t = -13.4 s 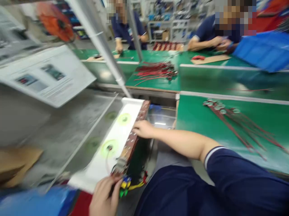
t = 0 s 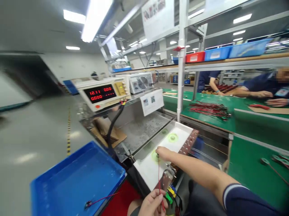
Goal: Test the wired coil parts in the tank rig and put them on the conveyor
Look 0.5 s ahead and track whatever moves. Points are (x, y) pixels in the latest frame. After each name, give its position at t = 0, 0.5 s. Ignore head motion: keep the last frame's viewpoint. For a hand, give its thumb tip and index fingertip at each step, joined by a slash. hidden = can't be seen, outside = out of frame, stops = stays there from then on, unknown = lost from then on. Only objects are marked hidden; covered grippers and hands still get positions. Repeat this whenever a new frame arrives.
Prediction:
coil part with red and black wires: (159, 174) (152, 170)
left hand: (163, 193)/(163, 195) (159, 185)/(158, 183)

